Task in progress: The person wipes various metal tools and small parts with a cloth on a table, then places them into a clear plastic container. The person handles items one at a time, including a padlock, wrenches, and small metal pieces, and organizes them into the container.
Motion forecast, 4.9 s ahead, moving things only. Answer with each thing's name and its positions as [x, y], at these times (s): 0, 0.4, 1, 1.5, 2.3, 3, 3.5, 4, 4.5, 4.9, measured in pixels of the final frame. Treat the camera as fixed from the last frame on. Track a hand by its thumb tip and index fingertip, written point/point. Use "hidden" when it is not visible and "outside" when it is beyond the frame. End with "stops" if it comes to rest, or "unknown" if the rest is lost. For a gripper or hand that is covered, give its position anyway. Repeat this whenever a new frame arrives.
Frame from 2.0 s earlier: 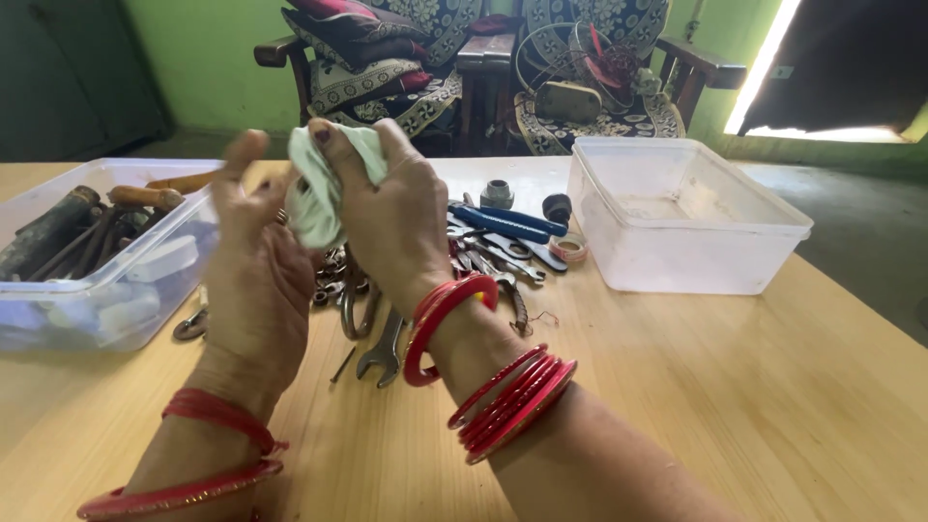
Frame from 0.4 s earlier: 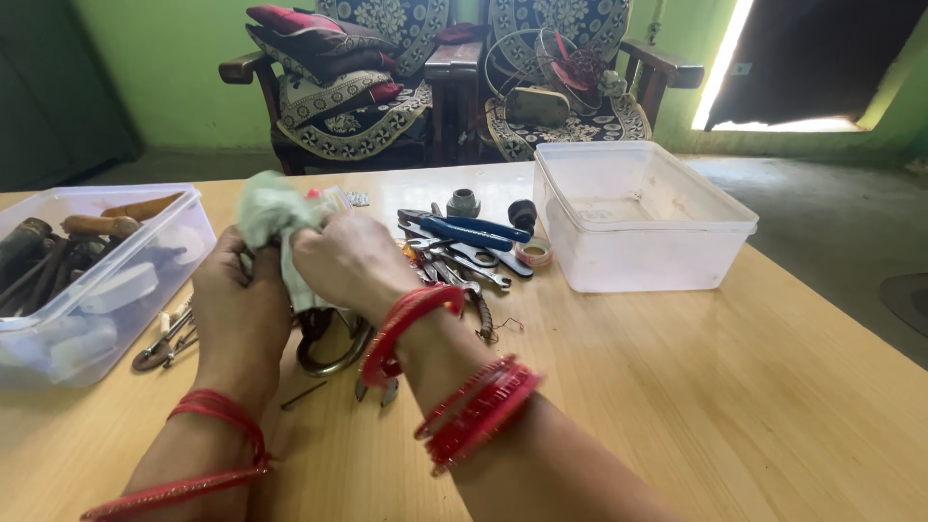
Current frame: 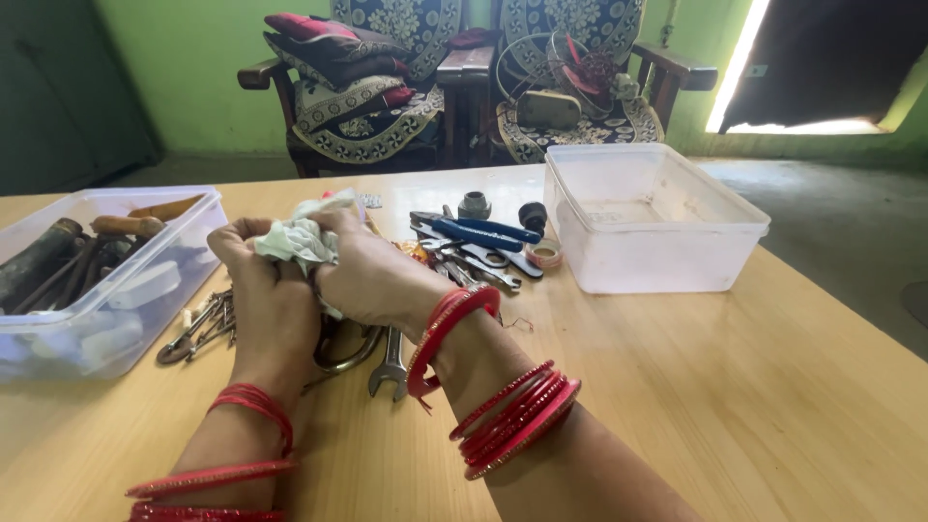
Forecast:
pale green cloth: [299, 242] [299, 228] [276, 242] [322, 227] [323, 153] [319, 197] [399, 241] [419, 243] [427, 252] [409, 235]
metal bracket with curved hook: [331, 326] [325, 323] [316, 305] [327, 307] [334, 280] [342, 305] [298, 279] [313, 272] [319, 267] [311, 276]
left hand: [287, 242]/[262, 224] [292, 243]/[299, 209] [265, 246]/[261, 227] [294, 241]/[283, 238] [354, 270]/[311, 226] [352, 288]/[331, 257] [337, 273]/[313, 244] [342, 282]/[314, 246] [342, 276]/[314, 241] [327, 277]/[308, 240]
right hand: [315, 267]/[321, 210] [320, 235]/[329, 213] [305, 273]/[314, 255] [315, 212]/[315, 210] [353, 167]/[387, 122] [352, 245]/[347, 188] [332, 280]/[302, 252] [334, 246]/[355, 221] [347, 253]/[343, 240] [341, 232]/[342, 216]

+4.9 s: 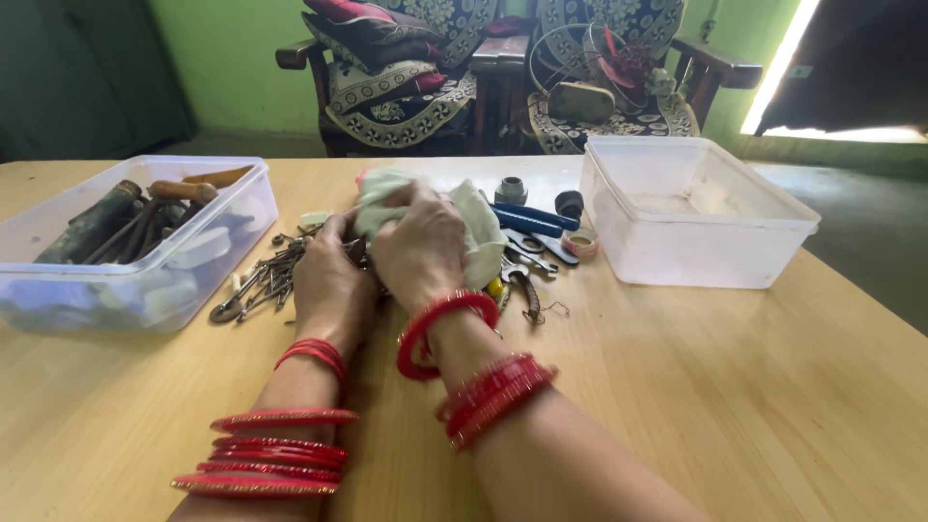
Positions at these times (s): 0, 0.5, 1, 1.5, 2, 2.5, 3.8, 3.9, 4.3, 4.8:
pale green cloth: [457, 218] [395, 210] [355, 207] [408, 207] [410, 219] [440, 214] [444, 215] [416, 210] [429, 181] [440, 162]
metal bracket with curved hook: [360, 252] [359, 249] [365, 248] [370, 247] [371, 248] [350, 247] [364, 240] [364, 245] [363, 210] [371, 205]
left hand: [375, 254]/[358, 217] [368, 250]/[354, 218] [373, 252]/[348, 225] [394, 274]/[351, 233] [394, 266]/[351, 225] [376, 256]/[343, 243] [395, 277]/[350, 230] [398, 270]/[351, 227] [387, 232]/[351, 175] [391, 237]/[364, 178]
right hand: [393, 210]/[394, 195] [393, 233]/[391, 188] [376, 215]/[364, 204] [391, 231]/[382, 219] [370, 238]/[384, 223] [368, 228]/[371, 203] [390, 224]/[401, 215] [388, 232]/[397, 213] [413, 185]/[414, 186] [403, 181]/[413, 169]

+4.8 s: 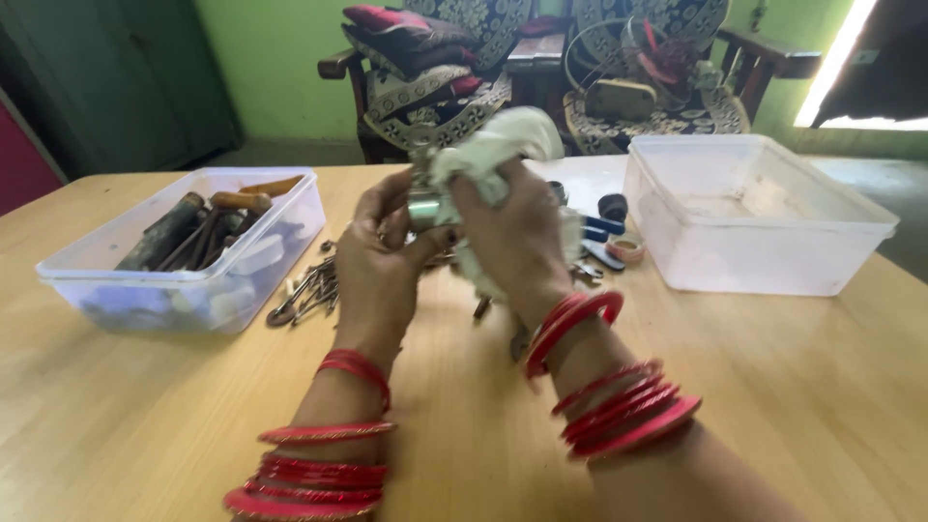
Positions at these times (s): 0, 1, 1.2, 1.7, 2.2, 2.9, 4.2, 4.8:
pale green cloth: [496, 162] [493, 167] [476, 169] [524, 122] [483, 165] [530, 179] [458, 194] [488, 126]
metal bracket with curved hook: [428, 207] [405, 181] [398, 188] [415, 180] [413, 199] [452, 199] [391, 227] [443, 204]
left hand: [447, 239]/[420, 180] [406, 193]/[385, 158] [376, 185]/[382, 164] [429, 189]/[416, 158] [401, 189]/[393, 153] [458, 237]/[452, 122] [324, 196]/[332, 193] [447, 230]/[431, 138]
right hand: [460, 183]/[468, 170] [471, 151]/[474, 148] [430, 174]/[458, 161] [468, 128]/[477, 117] [487, 143]/[460, 187] [511, 163]/[504, 168] [429, 211]/[437, 211] [456, 193]/[461, 154]

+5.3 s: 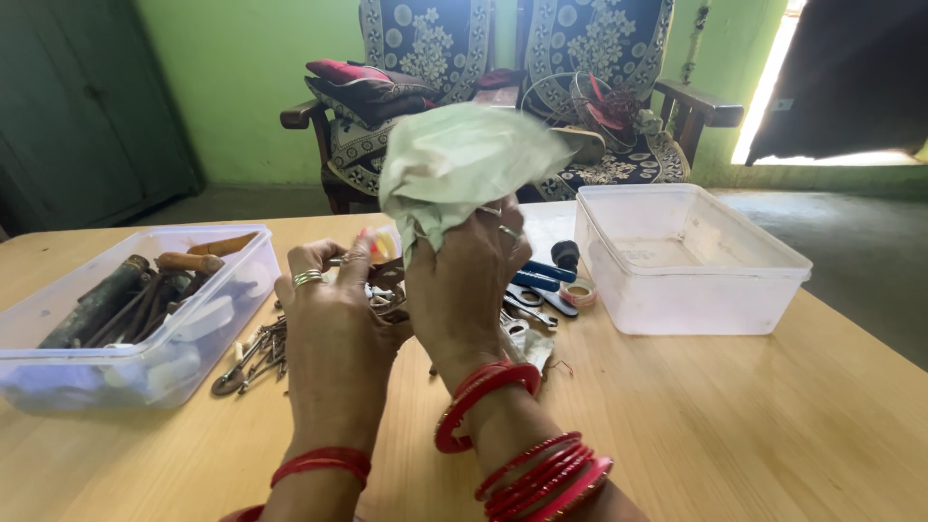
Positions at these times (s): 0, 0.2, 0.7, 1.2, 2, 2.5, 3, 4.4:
pale green cloth: [457, 167] [429, 205] [412, 226] [462, 221] [400, 273] [342, 308] [312, 327] [403, 316]
metal bracket with curved hook: [383, 283] [369, 284] [345, 264] [394, 283] [362, 270] hidden hidden [290, 168]
left hand: [409, 319]/[362, 236] [400, 297]/[352, 258] [352, 248]/[370, 259] [413, 305]/[361, 263] [391, 289]/[378, 256] [383, 321]/[369, 299] [388, 326]/[375, 295] [319, 171]/[303, 158]
right hand: [414, 231]/[421, 207] [415, 221]/[410, 212] [399, 240]/[400, 223] [407, 241]/[415, 214] [400, 287]/[397, 289] [376, 301]/[375, 290] [362, 284]/[356, 273] [357, 174]/[349, 129]

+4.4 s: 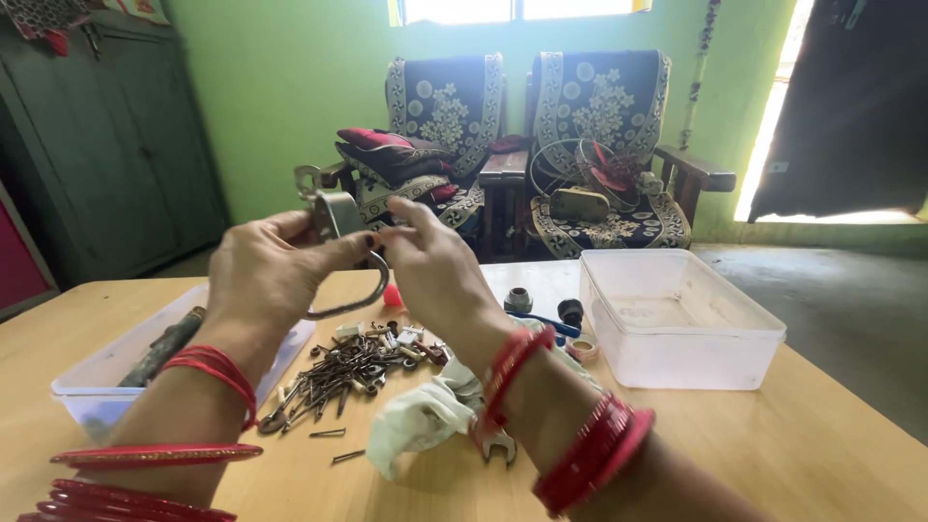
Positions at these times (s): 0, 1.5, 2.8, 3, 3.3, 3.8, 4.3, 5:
metal bracket with curved hook: [342, 239] [124, 261] [169, 326] [171, 333] [165, 332] [174, 335] [181, 340] [181, 340]
left hand: [367, 242]/[352, 229] [85, 244]/[111, 257] [147, 325]/[125, 323] [133, 349]/[150, 335] [137, 311]/[150, 332] [136, 342]/[150, 347] [186, 316]/[184, 281] [363, 309]/[363, 300]
right hand: [395, 243]/[388, 204] [252, 308]/[230, 305] [195, 345]/[197, 301] [209, 363]/[194, 314] [206, 321]/[182, 305] [224, 305]/[208, 305] [248, 279]/[244, 280] [426, 300]/[410, 291]

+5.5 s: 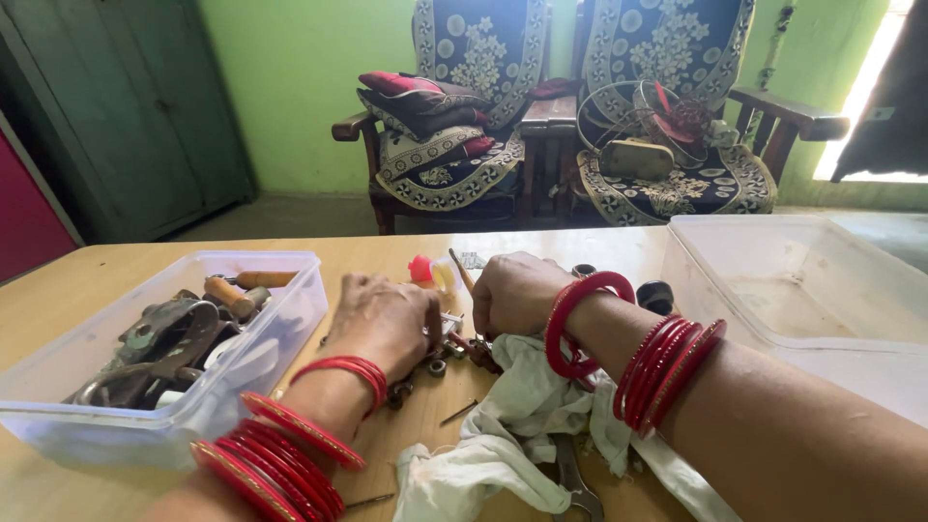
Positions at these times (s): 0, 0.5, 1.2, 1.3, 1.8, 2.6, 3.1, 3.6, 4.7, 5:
pale green cloth: [529, 413] [529, 413] [493, 442] [490, 388] [541, 379] [554, 387] [534, 392] [522, 397] [567, 394] [573, 404]
small rusty metal piece: [458, 342] [428, 304] [401, 316] [407, 323] [454, 302] [442, 332] [455, 340] [427, 335] [484, 313] [467, 330]
left hand: [423, 333]/[434, 339] [418, 292]/[418, 280] [397, 275]/[384, 273] [395, 278]/[385, 270] [451, 291]/[446, 280] [424, 281]/[449, 273] [442, 302]/[445, 283] [416, 293]/[421, 290] [476, 305]/[483, 272] [465, 314]/[451, 295]
right hand: [494, 327]/[484, 332] [440, 336]/[459, 318] [475, 461]/[464, 405] [480, 354]/[476, 332] [465, 300]/[458, 258] [439, 337]/[428, 310] [472, 312]/[469, 302] [438, 322]/[440, 304] [508, 283]/[474, 289] [463, 321]/[463, 290]

